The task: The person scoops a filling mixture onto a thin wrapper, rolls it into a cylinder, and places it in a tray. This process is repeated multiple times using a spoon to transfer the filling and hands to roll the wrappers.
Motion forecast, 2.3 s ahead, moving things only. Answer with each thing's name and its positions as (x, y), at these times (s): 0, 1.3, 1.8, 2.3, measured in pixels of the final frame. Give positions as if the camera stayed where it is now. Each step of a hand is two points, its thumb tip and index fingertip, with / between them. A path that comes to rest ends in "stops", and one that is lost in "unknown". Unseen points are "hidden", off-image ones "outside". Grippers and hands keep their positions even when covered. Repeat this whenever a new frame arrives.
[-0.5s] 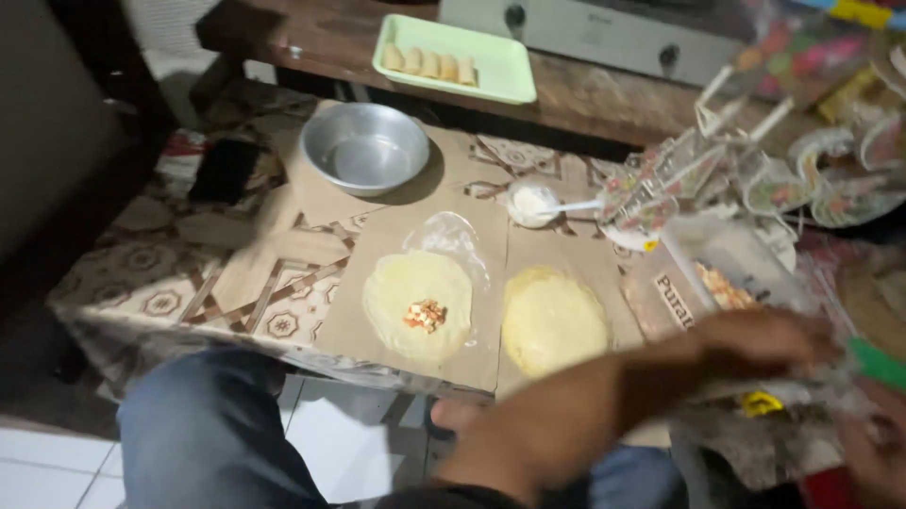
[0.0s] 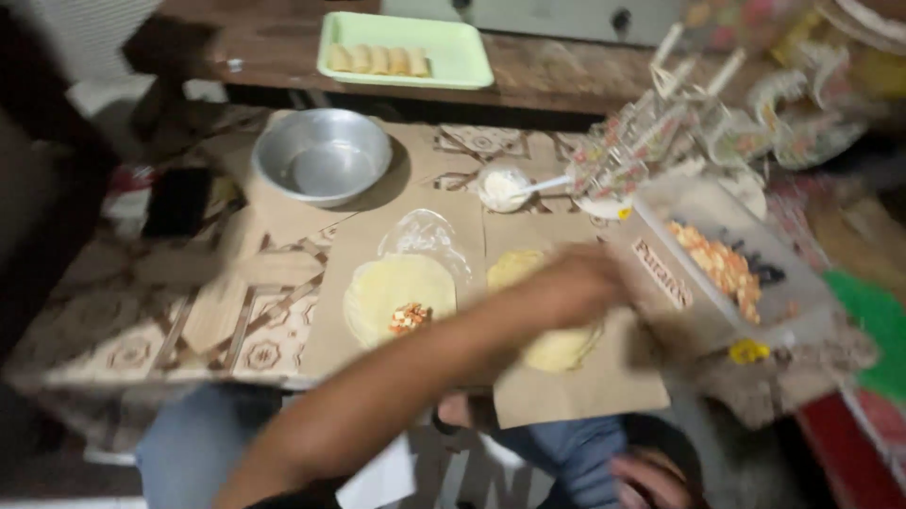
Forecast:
thin yellow wrapper with filling: (399, 301) (389, 321) (376, 313) (371, 293)
left hand: (620, 301)/(646, 299) (446, 292)/(439, 300) (392, 283)/(407, 295) (330, 297)/(350, 297)
right hand: (597, 475)/(587, 453) (422, 342)/(420, 332) (405, 352)/(397, 346) (356, 338)/(349, 327)

